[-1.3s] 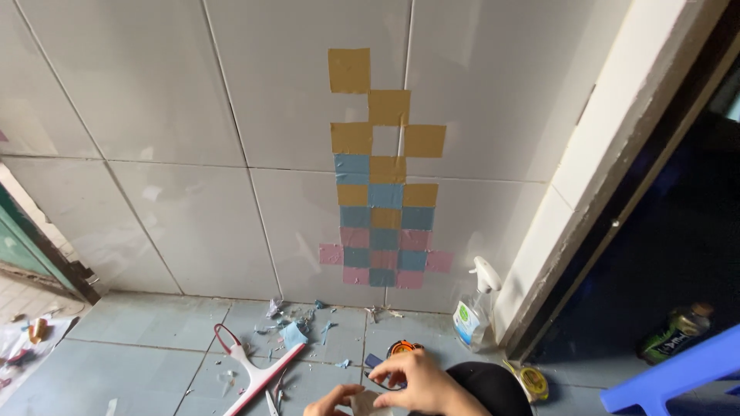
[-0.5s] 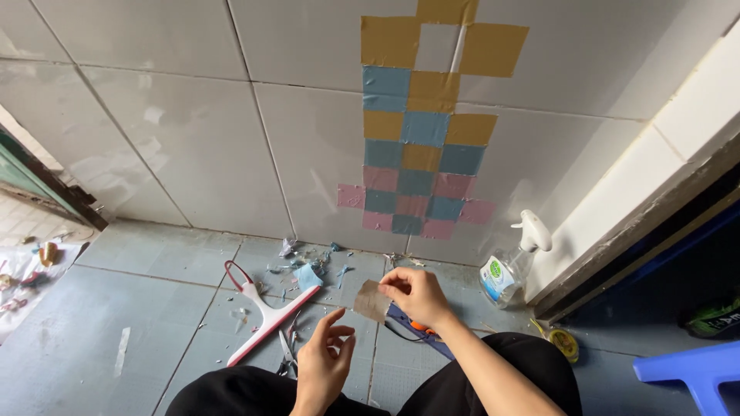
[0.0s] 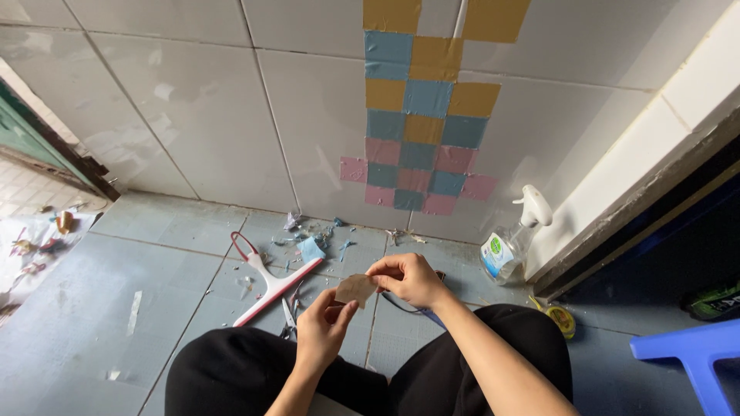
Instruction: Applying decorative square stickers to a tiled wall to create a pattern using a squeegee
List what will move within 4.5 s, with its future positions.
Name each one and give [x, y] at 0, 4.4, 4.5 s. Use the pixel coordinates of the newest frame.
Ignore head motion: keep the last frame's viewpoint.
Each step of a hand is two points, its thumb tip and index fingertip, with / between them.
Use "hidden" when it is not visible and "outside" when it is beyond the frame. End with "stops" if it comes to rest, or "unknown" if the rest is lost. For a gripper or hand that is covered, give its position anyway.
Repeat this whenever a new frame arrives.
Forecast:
translucent square of tape: [356, 290] hidden outside
right hand: [373, 280]/[367, 278] [386, 319]/[377, 300] [382, 318]/[373, 298]

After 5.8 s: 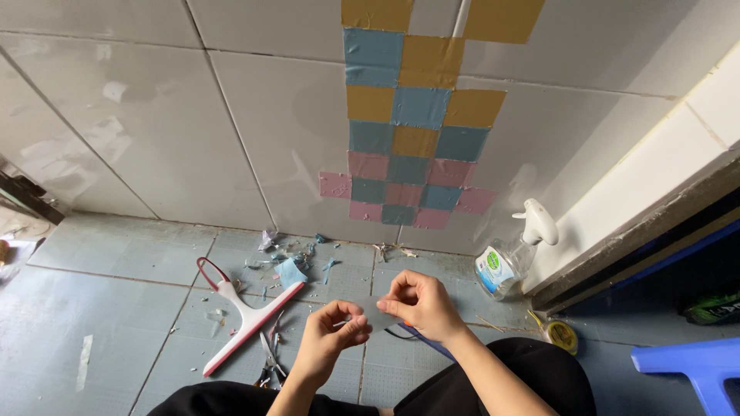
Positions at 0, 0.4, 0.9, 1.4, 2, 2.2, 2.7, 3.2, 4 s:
translucent square of tape: [375, 317] [377, 325] [372, 323] [435, 220] [436, 200] [437, 199] [441, 200] [441, 201] hidden
left hand: [365, 318]/[361, 317] [361, 320]/[362, 317] [374, 331]/[372, 325] [429, 228]/[424, 221] [435, 206]/[431, 209] [435, 204]/[430, 208] [447, 221]/[445, 204] [436, 251]/[445, 208] [324, 336]/[324, 324]
right hand: [378, 305]/[393, 300] [380, 322]/[385, 305] [379, 322]/[385, 321] [447, 216]/[450, 209] [448, 188]/[461, 188] [445, 187]/[460, 188] [452, 194]/[473, 205] [456, 192]/[466, 210] [437, 214]/[450, 231]

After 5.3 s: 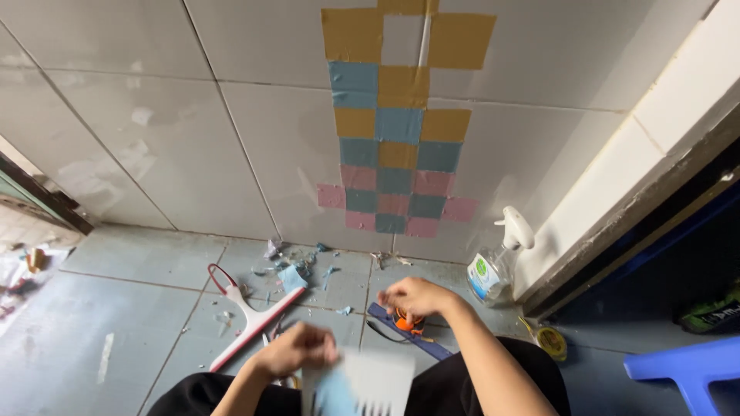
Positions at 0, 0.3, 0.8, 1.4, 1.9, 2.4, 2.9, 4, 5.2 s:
white slotted plastic scraper: [361, 384] [390, 259] [415, 225] [414, 225] [409, 226] [408, 233] [406, 236] [418, 224] [411, 225]
light blue square sticker: [336, 394] [378, 270] [408, 234] [404, 233] [399, 234] [398, 243] [397, 245] [404, 233] [401, 235]
left hand: [338, 358]/[327, 361] [369, 235]/[359, 240] [394, 218]/[384, 227] [391, 216]/[377, 226] [387, 220]/[372, 228] [387, 224]/[371, 233] [387, 226]/[371, 238] [395, 217]/[377, 226] [388, 219]/[372, 227]
right hand: [381, 296]/[382, 306] [423, 235]/[423, 235] [446, 221]/[447, 230] [443, 218]/[444, 229] [441, 222]/[442, 233] [437, 227]/[439, 238] [436, 227]/[439, 239] [433, 220]/[445, 233] [431, 216]/[440, 229]

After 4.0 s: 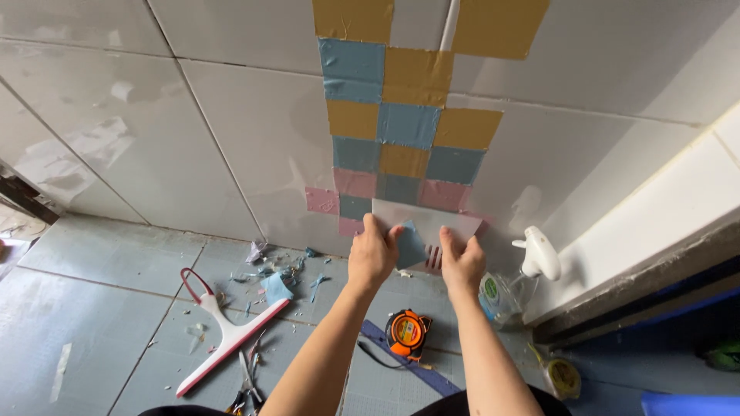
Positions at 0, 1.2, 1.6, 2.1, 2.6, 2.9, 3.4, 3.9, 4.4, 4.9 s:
white slotted plastic scraper: [423, 235] [416, 237] [401, 253] [385, 277] [406, 302] [407, 293] [414, 276] [415, 296] [460, 329] [472, 280]
light blue square sticker: [407, 245] [404, 247] [391, 263] [374, 291] [403, 328] [401, 313] [408, 281] [420, 303] [452, 348] [477, 299]
left hand: [398, 227]/[377, 235] [389, 229]/[371, 236] [378, 243]/[358, 251] [353, 307]/[335, 263] [410, 362]/[405, 305] [413, 345]/[410, 303] [422, 313]/[413, 307] [428, 323]/[412, 319] [432, 288]/[422, 294] [480, 355]/[495, 268]
right hand: [441, 231]/[453, 246] [439, 229]/[448, 242] [419, 241]/[429, 252] [398, 259]/[412, 258] [421, 286]/[431, 277] [423, 276]/[431, 269] [434, 262]/[433, 255] [440, 278]/[434, 269] [492, 314]/[480, 299] [501, 274]/[485, 254]

